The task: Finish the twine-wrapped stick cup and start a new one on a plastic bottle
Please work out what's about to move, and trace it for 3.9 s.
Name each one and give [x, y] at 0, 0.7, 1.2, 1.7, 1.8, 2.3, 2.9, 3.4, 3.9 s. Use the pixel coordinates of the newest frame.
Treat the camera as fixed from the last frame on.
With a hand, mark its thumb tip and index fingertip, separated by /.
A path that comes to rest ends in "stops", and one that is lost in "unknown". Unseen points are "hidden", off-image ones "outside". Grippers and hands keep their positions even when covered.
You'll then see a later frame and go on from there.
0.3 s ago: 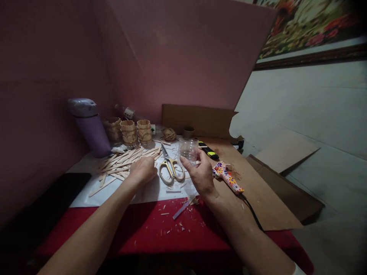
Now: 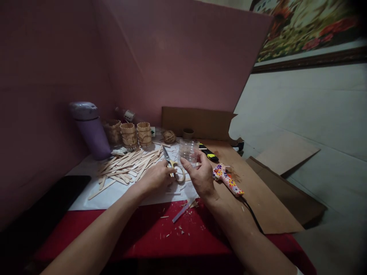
clear cut plastic bottle cup: [189, 152] [186, 155] [178, 159] [176, 162] [174, 162] stops
left hand: [173, 179]/[176, 177] [172, 164]/[171, 169] [185, 165]/[174, 148] [184, 170]/[176, 151] [184, 169]/[175, 153] stops
right hand: [182, 158]/[189, 151] [179, 161]/[188, 153] [172, 170]/[180, 158] [171, 172]/[178, 153] stops

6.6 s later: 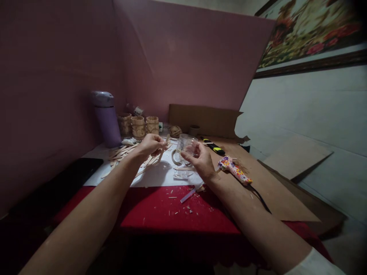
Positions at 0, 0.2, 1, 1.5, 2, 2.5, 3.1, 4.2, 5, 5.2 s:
clear cut plastic bottle cup: [186, 146] [189, 145] [194, 143] [192, 144] [189, 146] [170, 152] [166, 163] [168, 157] stops
wooden craft stick: [163, 150] [166, 147] [164, 160] [156, 157] [167, 151] [153, 131] [165, 135] [174, 156] [173, 155] [171, 154]
left hand: [168, 145]/[164, 146] [173, 144]/[168, 144] [165, 155]/[165, 155] [161, 152]/[162, 151] [168, 146]/[164, 144] [154, 124]/[152, 126] [170, 125]/[167, 129] [174, 155]/[177, 143] [178, 153]/[177, 145] [174, 151]/[177, 144]
right hand: [180, 152]/[188, 144] [182, 150]/[192, 142] [187, 146]/[198, 137] [184, 148]/[195, 138] [181, 150]/[192, 139] [164, 159]/[171, 145] [178, 151]/[177, 138] [172, 158]/[173, 159] [176, 158]/[173, 159] [171, 159]/[171, 160]

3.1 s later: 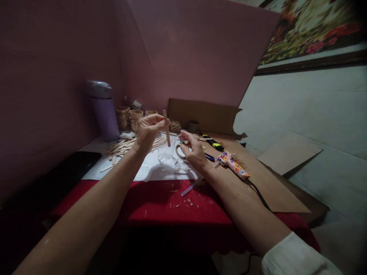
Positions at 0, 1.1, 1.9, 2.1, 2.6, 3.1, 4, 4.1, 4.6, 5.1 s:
clear cut plastic bottle cup: [166, 158] [168, 152] [168, 152] [166, 151] [165, 148] [169, 145] [176, 140] [177, 142] [174, 138] [171, 134]
wooden craft stick: [167, 128] [174, 151] [173, 150] [171, 148] [174, 146] [169, 153] hidden hidden hidden hidden
left hand: [172, 119]/[169, 123] [174, 150]/[177, 138] [178, 148]/[177, 140] [175, 146]/[177, 139] [172, 146]/[171, 132] unknown
right hand: [178, 146]/[177, 133] [173, 153]/[173, 154] [176, 153]/[173, 154] [171, 154]/[171, 155] [173, 154]/[175, 154] [174, 140]/[171, 143] [168, 146]/[174, 141] [168, 146]/[175, 141] [168, 146]/[174, 139] [224, 159]/[225, 157]

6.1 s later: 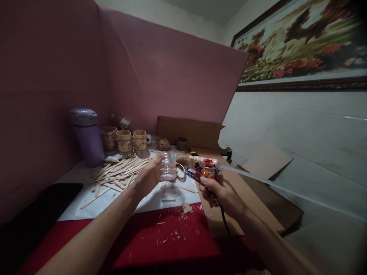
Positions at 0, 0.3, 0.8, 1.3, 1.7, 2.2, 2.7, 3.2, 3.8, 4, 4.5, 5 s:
floral hot glue gun: [205, 167] [200, 166] [195, 164] [193, 164] [194, 163] [194, 163] [193, 164] [194, 164] [194, 164] [194, 164] [193, 166] [193, 169]
left hand: [164, 155]/[170, 158] [168, 159]/[173, 160] [171, 161]/[176, 162] [171, 161]/[176, 162] [175, 163]/[175, 160] [176, 163]/[176, 160] [175, 164]/[175, 159] stops
right hand: [200, 177]/[205, 193] [193, 174]/[198, 192] [190, 172]/[196, 190] [188, 172]/[195, 190] [188, 171]/[193, 189] [187, 171]/[192, 190] [188, 171]/[193, 189] [187, 171]/[193, 189] [188, 171]/[193, 189] [188, 171]/[193, 189] [187, 173]/[193, 191] [187, 176]/[189, 192]

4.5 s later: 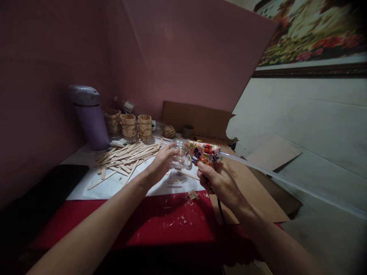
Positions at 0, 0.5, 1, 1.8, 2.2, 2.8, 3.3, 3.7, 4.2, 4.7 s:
floral hot glue gun: [206, 153] [205, 156] [206, 157] [205, 161] [204, 162] [203, 165] [203, 167] [202, 169] [204, 169] [205, 168]
left hand: [183, 151]/[181, 144] [182, 150]/[180, 145] [181, 149]/[178, 144] [180, 148]/[175, 144] [178, 147]/[173, 144] [176, 146]/[172, 144] stops
right hand: [196, 160]/[202, 178] [196, 163]/[198, 180] [196, 164]/[201, 184] [195, 168]/[201, 186] [195, 170]/[200, 188] [195, 173]/[197, 189] [194, 175]/[198, 191] [195, 177]/[202, 192] [195, 176]/[201, 194] [196, 175]/[200, 195]

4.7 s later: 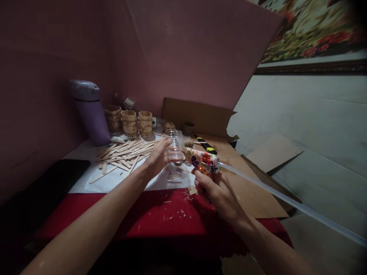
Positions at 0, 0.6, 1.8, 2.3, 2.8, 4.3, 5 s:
clear cut plastic bottle cup: [175, 146] [175, 147] [167, 139] [150, 126] [143, 124] [176, 154] [177, 156]
wooden craft stick: hidden hidden hidden [165, 161] hidden [182, 150] [182, 152]
floral hot glue gun: [205, 163] hidden hidden [229, 172] stops
left hand: [175, 139]/[173, 141] [176, 139]/[174, 140] [166, 134]/[166, 135] [149, 123]/[147, 122] [144, 123]/[139, 121] [176, 146]/[178, 147] [178, 147]/[181, 148]

